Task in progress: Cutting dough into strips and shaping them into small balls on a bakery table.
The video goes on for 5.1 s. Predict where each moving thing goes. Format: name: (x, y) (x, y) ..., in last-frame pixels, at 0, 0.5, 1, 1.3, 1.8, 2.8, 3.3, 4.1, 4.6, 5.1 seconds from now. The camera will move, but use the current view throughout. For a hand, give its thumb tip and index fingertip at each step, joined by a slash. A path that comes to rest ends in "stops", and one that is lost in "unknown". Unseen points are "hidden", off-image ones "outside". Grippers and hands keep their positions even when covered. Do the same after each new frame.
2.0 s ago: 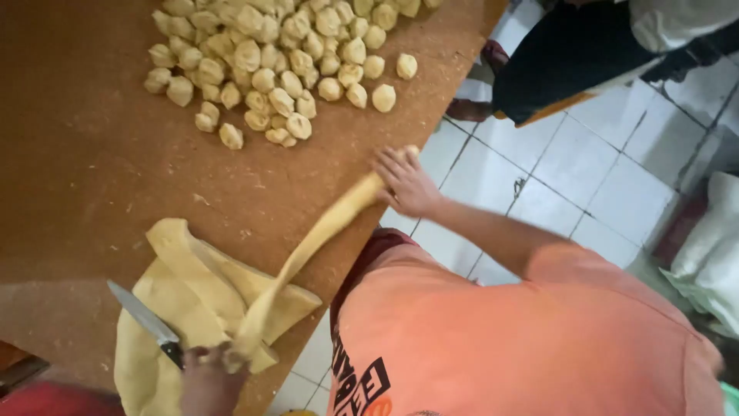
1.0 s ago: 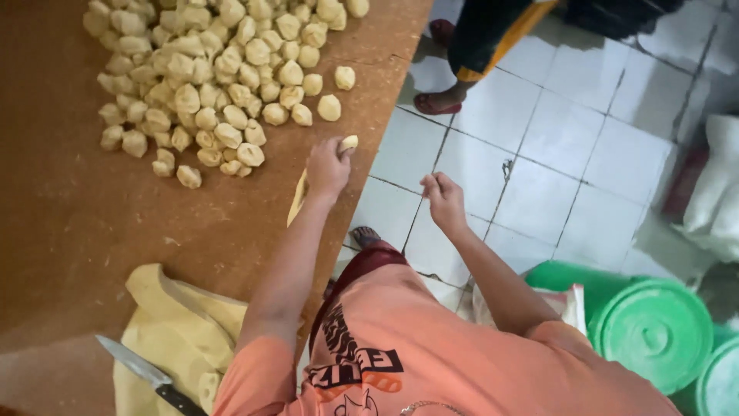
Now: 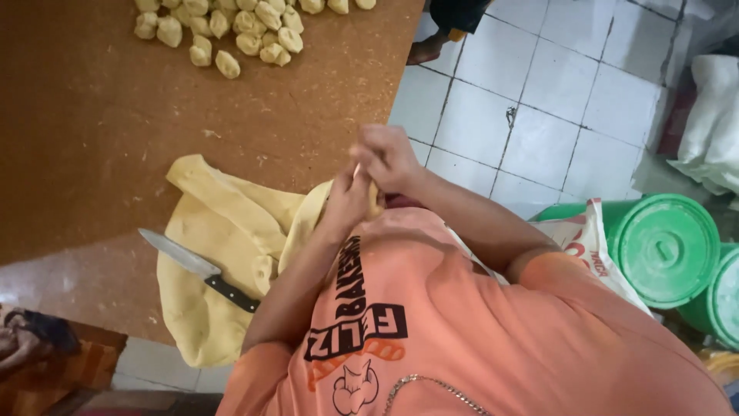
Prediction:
long dough strip: (314, 208) (320, 201) (331, 190) (339, 191) (324, 197) (322, 202) (363, 183) (334, 200) (345, 202) (340, 185)
small dough ball: hidden hidden hidden hidden hidden (376, 136) (347, 87) hidden hidden hidden
left hand: (367, 172)/(382, 181) (371, 187)/(372, 181) (372, 149)/(380, 148) (377, 133)/(389, 144) (378, 166)/(371, 134) (371, 160)/(371, 157) (385, 180)/(378, 164) (359, 184)/(358, 177) (328, 199)/(311, 181) (349, 181)/(346, 186)
right hand: (348, 150)/(369, 164) (341, 110)/(349, 118) (373, 122)/(392, 129) (367, 99)/(382, 117) (374, 145)/(385, 151) (359, 133)/(368, 131) (348, 109)/(350, 95) (323, 119)/(327, 117) (338, 137)/(340, 141) (310, 114)/(315, 101)

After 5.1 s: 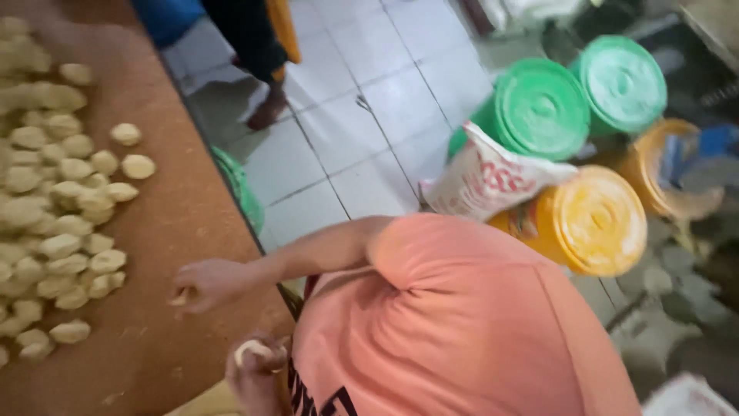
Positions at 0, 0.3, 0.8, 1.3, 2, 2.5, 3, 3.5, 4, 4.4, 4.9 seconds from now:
long dough strip: (254, 356) (265, 367) (232, 354) (255, 405) (243, 365) (245, 383) (243, 386) (251, 411) (261, 396) (258, 375) (282, 375)
small dough ball: hidden hidden hidden hidden (111, 307) (96, 311) stops
left hand: (258, 345)/(260, 350) (256, 344)/(250, 341) (226, 344)/(244, 349) (244, 362)/(213, 353) (273, 352)/(228, 345) (217, 350)/(242, 342) (252, 374)/(207, 367) (195, 372)/(225, 360) (257, 353)/(223, 346) (226, 347)/(239, 332) (263, 347)/(233, 337)
right hand: (179, 317)/(176, 297) (216, 373)/(229, 356) (167, 348)/(195, 338) (223, 405)/(225, 403) (191, 354)/(174, 344) (174, 399)/(201, 376) (200, 398)/(204, 391) (157, 415)/(181, 398) (225, 410)/(229, 394) (177, 371)/(206, 352) (232, 397)/(247, 376)

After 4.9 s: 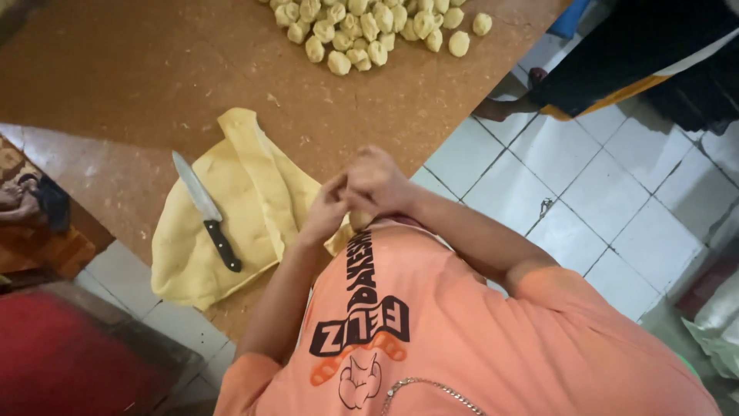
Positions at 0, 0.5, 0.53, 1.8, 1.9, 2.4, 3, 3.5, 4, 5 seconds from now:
long dough strip: (349, 226) (344, 211) (347, 212) (328, 219) (333, 211) (355, 191) (353, 187) (363, 148) (359, 170) (384, 205)
small dough ball: hidden hidden hidden hidden hidden hidden (376, 151) (274, 41) stops
left hand: (353, 201)/(353, 173) (362, 204)/(363, 206) (369, 216)/(368, 214) (347, 217)/(348, 196) (349, 208)/(355, 196) (366, 188)/(365, 197) (358, 175)/(362, 180) (369, 150)/(361, 111) (375, 192)/(376, 157) (375, 185)/(384, 176)
right hand: (344, 192)/(355, 197) (337, 151)/(345, 166) (338, 148)/(343, 160) (334, 205)/(346, 211) (327, 197)/(345, 202) (344, 152)/(357, 163) (352, 143)/(375, 155) (375, 164)/(379, 131) (391, 172)/(382, 154) (399, 169)/(398, 166)

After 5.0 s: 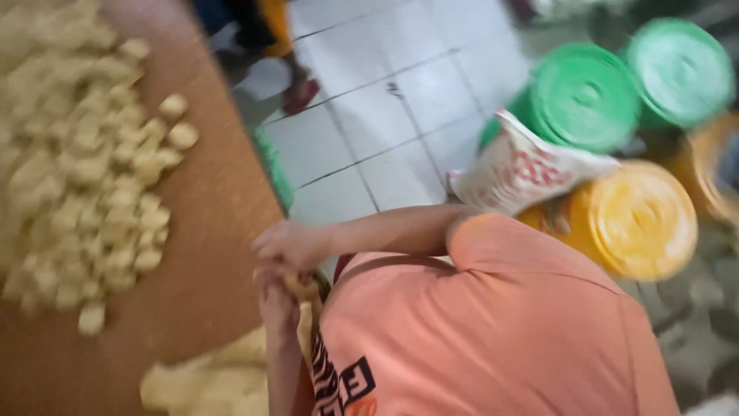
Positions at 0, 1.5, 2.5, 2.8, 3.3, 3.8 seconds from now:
long dough strip: (300, 287) (284, 289) (324, 264) (288, 255) (311, 253) hidden
small dough ball: hidden hidden hidden (295, 232) (184, 188) (184, 188)
left hand: (283, 277)/(278, 266) (285, 279)/(292, 287) (320, 251)/(318, 251) (294, 237)/(287, 230) (316, 247)/(324, 255) (282, 389)/(269, 389)
right hand: (265, 273)/(262, 271) (233, 264)/(252, 256) (242, 221)/(240, 215) (270, 252)/(284, 249) (233, 225)/(253, 220) (208, 275)/(193, 275)

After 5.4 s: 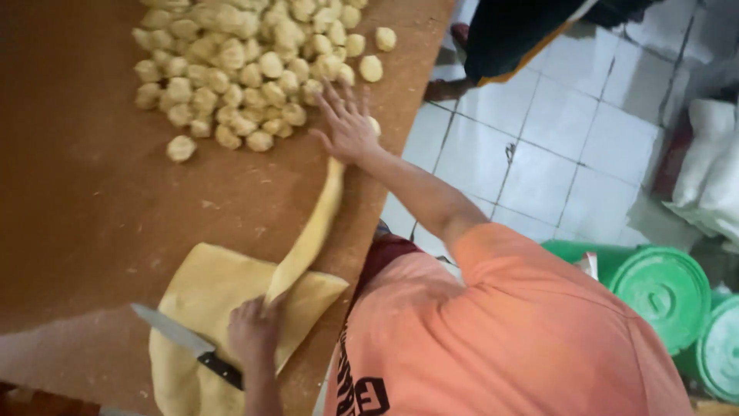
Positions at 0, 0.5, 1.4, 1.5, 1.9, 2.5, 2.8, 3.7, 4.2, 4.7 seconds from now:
long dough strip: (318, 225) (327, 212) (342, 208) (341, 203) (348, 217) (293, 325) (282, 321) (302, 318) (304, 320) (312, 321)
small dough ball: hidden hidden hidden hidden hidden hidden hidden hidden (370, 237) (335, 150)
left hand: (277, 305)/(267, 300) (281, 307)/(284, 295) (394, 139)/(388, 137) (397, 135)/(372, 117) (415, 173)/(408, 175) (348, 210)/(364, 225) (366, 229)/(368, 236) (360, 214)/(367, 227) (348, 232)/(347, 223) (384, 287)/(386, 284)
right hand: (312, 140)/(316, 98) (320, 120)/(321, 71) (408, 138)/(394, 130) (439, 134)/(429, 122) (430, 169)/(426, 173) (346, 234)/(354, 228) (345, 191)/(355, 208) (334, 184)/(353, 199) (341, 242)/(358, 238) (326, 195)/(322, 183)

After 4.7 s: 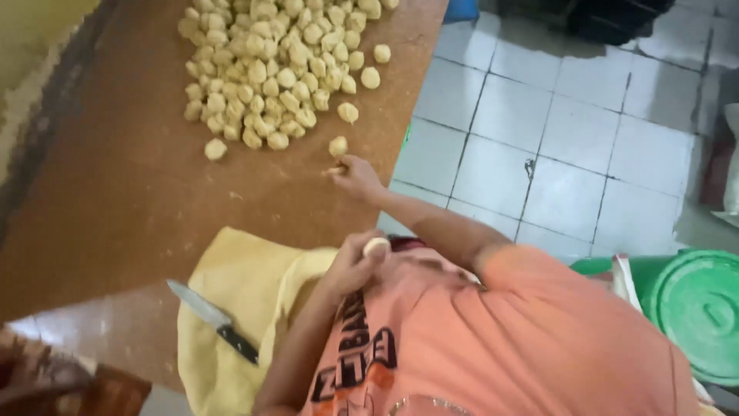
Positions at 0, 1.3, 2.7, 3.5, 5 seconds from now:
long dough strip: (306, 268) (326, 289) (316, 298) (325, 269) (332, 282)
small dough ball: hidden hidden (317, 183) (253, 177) (253, 177)
left hand: (381, 263)/(383, 261) (343, 263)/(333, 243) (350, 272)/(348, 257) (350, 234)/(350, 247) (334, 239)/(326, 222)
right hand: (333, 189)/(331, 181) (294, 252)/(312, 249) (316, 203)/(318, 180) (307, 189)/(320, 187) (303, 223)/(321, 227)

